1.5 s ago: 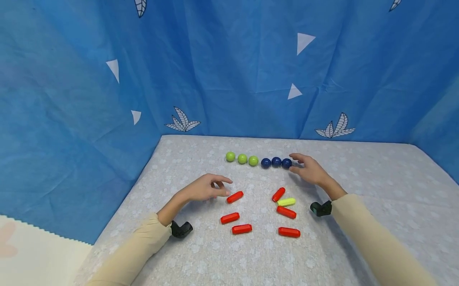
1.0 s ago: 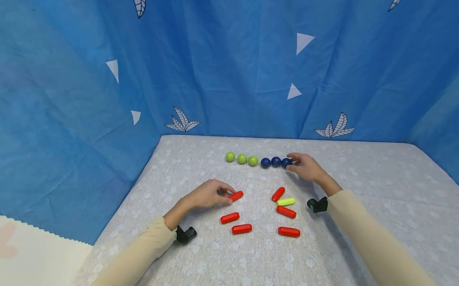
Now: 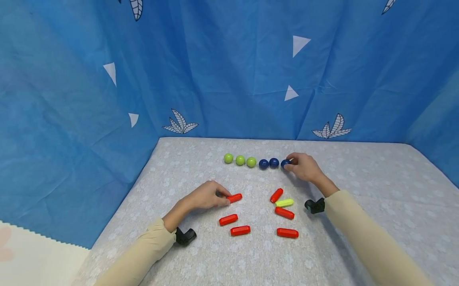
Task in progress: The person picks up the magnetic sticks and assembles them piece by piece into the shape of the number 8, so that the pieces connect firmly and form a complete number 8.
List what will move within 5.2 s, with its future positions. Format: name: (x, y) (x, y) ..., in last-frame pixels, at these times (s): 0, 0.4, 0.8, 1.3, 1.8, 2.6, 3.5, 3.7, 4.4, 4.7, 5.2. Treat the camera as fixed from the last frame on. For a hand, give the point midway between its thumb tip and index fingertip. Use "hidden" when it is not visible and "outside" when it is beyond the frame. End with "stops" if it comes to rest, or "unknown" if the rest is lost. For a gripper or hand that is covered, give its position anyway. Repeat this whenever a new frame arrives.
red magnetic stick: (234, 198) (234, 197) (233, 194) (233, 190) (244, 183) (257, 179) stops
dark blue magnetic ball: (285, 164) (273, 170) (272, 179) stops
left hand: (230, 202) (231, 201) (230, 198) (229, 193) (241, 186) (255, 181) (256, 180) (256, 180) (233, 156) (227, 154) (229, 158)
right hand: (286, 163) (273, 171) (271, 180) stops

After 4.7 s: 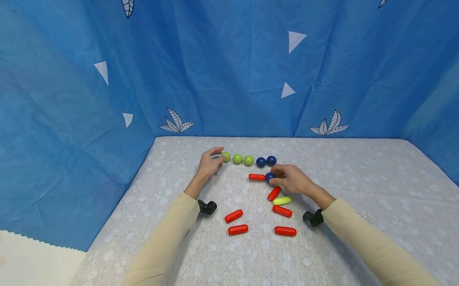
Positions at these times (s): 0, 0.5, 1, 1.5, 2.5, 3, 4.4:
lime green magnetic ball: (226, 156) (225, 158) (225, 159) (233, 167) (244, 175) stops
left hand: (224, 152) (226, 156) (225, 158) (233, 167) (244, 177) (243, 177) (237, 214)

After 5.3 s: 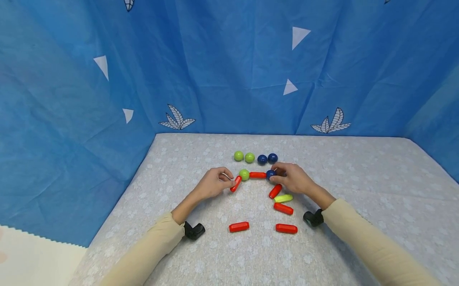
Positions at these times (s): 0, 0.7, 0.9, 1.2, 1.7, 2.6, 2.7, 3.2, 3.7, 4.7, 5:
red magnetic stick: (236, 184) (238, 184) (240, 185) (244, 185) stops
lime green magnetic ball: (239, 156) (239, 156) (239, 156) (239, 156) (239, 156) (239, 156) (239, 156) (239, 156) (237, 156) (242, 184) (246, 198)
left hand: (234, 183) (237, 182) (240, 183) (244, 183) (242, 181) (241, 160) (241, 157) (241, 155) (240, 155) (244, 184) (248, 200)

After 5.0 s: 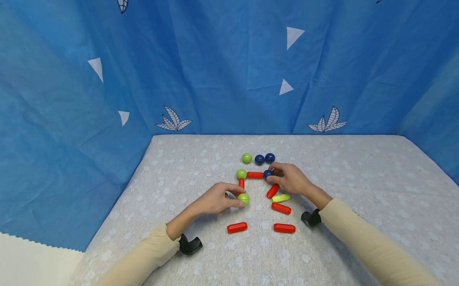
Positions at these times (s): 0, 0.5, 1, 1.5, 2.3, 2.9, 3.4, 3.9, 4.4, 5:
right hand: (268, 177) (268, 176) (268, 176) (268, 176) (268, 177) (268, 176) (272, 175) (276, 189) (281, 198) (281, 200)

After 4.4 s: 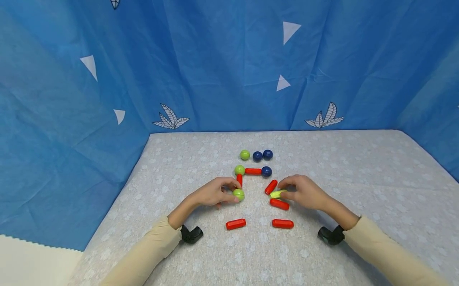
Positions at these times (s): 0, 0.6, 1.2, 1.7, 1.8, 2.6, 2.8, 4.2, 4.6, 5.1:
yellow-green magnetic stick: (279, 194) (279, 195) (267, 195) (256, 195) stops
right hand: (280, 195) (279, 197) (267, 198) (256, 199) (255, 199) (254, 198) (254, 198) (270, 154) stops

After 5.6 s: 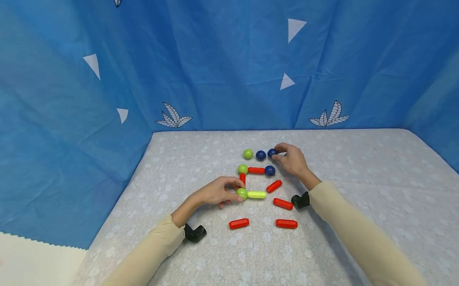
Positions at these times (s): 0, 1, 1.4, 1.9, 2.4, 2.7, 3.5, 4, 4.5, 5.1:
dark blue magnetic ball: (273, 154) (267, 183) (270, 189) (272, 191) (272, 194) stops
right hand: (275, 153) (269, 184) (271, 191) (272, 193) (273, 194) (273, 195) (274, 198) (273, 197) (273, 184) (273, 182)

